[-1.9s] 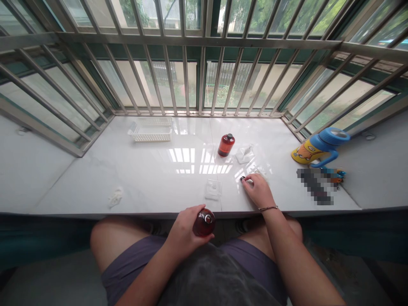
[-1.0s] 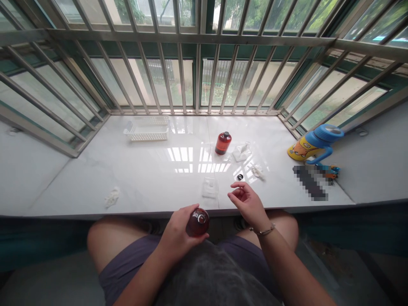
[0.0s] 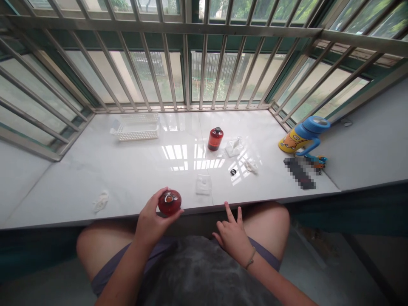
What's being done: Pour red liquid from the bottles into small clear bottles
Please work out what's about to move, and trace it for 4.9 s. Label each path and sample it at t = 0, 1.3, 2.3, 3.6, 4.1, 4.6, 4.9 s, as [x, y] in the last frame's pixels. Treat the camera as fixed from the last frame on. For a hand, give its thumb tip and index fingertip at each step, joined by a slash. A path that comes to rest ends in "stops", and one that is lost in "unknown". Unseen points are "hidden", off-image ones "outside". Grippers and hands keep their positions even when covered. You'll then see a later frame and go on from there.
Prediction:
open red bottle: [170, 203] [168, 203] [209, 219] [222, 208] [214, 209] [211, 220] [212, 217]
left hand: [180, 208]/[167, 189] [179, 207]/[166, 189] [219, 234]/[208, 199] [220, 225]/[213, 192] [228, 229]/[206, 187] [220, 245]/[219, 201] [225, 239]/[216, 198]
right hand: [214, 233]/[219, 231] [230, 203]/[230, 218] [200, 231]/[207, 202] [209, 221]/[222, 196] [207, 222]/[218, 198] [203, 239]/[201, 204] [202, 228]/[207, 200]

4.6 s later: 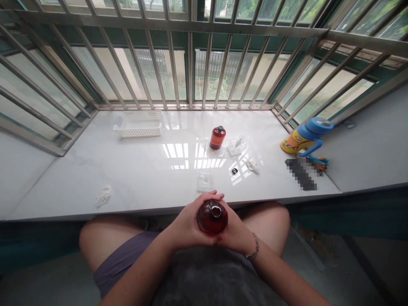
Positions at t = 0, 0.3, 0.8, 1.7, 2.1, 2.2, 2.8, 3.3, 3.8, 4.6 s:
open red bottle: [212, 217] [214, 214] [229, 199] [225, 196] stops
small clear square container: [205, 182] [205, 182] [205, 182] [199, 198] [199, 200] [198, 200] stops
left hand: [221, 241]/[221, 198] [226, 235]/[218, 195] [209, 198]/[197, 170] [205, 210]/[195, 186] [206, 212]/[198, 188] stops
right hand: [204, 235]/[203, 201] [203, 224]/[209, 197] [216, 207]/[230, 189] [220, 203]/[226, 186] [219, 202]/[224, 184] [219, 202]/[224, 184] [223, 199]/[223, 182] [227, 197]/[223, 181] stops

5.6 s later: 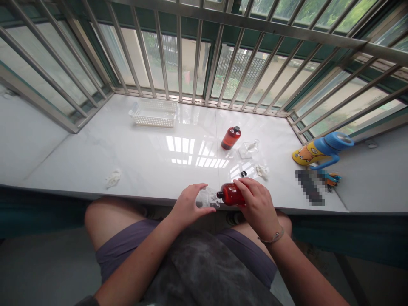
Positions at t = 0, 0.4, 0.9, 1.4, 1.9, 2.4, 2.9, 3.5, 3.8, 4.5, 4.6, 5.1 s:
right hand: [241, 197]/[234, 182] [243, 198]/[234, 182] [242, 196]/[236, 181] [245, 197]/[236, 181] [246, 195]/[237, 181] [245, 194]/[237, 180] [246, 193]/[238, 180] stops

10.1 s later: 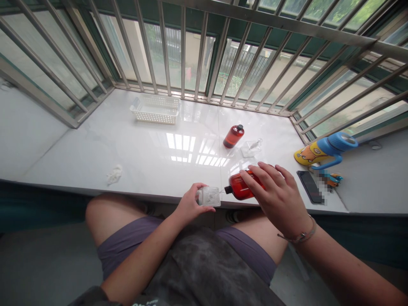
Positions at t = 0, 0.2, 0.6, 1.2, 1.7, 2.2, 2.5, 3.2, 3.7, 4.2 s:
open red bottle: [245, 185] [244, 185] [241, 184] [239, 183] [238, 183] [236, 183] [235, 184] [231, 179] stops
small clear square container: [208, 196] [209, 196] [208, 196] [208, 196] [208, 196] [209, 197] [208, 197] [196, 182] [192, 176] [191, 179]
left hand: [216, 211]/[205, 188] [216, 211]/[205, 188] [216, 211]/[206, 188] [216, 210]/[206, 188] [216, 211]/[206, 188] [217, 211]/[207, 188] [217, 211]/[207, 188] [200, 192]/[191, 173] [194, 184]/[187, 167] [185, 185]/[173, 164]
right hand: [254, 186]/[241, 174] [254, 186]/[240, 173] [253, 184]/[239, 173] [252, 184]/[236, 173] [250, 183]/[234, 174] [247, 184]/[232, 175] [246, 184]/[231, 174] [221, 188]/[232, 173] [219, 185]/[231, 170] [244, 184]/[245, 177]

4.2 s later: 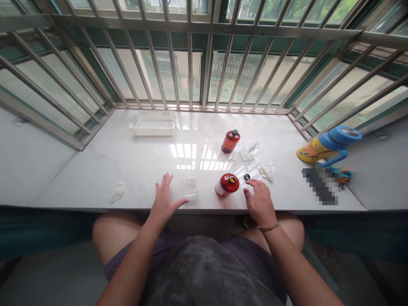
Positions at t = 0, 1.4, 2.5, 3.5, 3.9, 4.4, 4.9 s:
clear plastic lid: [264, 171] hidden [191, 186] [191, 187] [192, 185] [191, 186] [188, 184]
left hand: [185, 197]/[172, 176] [123, 213]/[104, 216] [122, 214]/[105, 217] [167, 211]/[165, 201] [193, 195]/[184, 170] stops

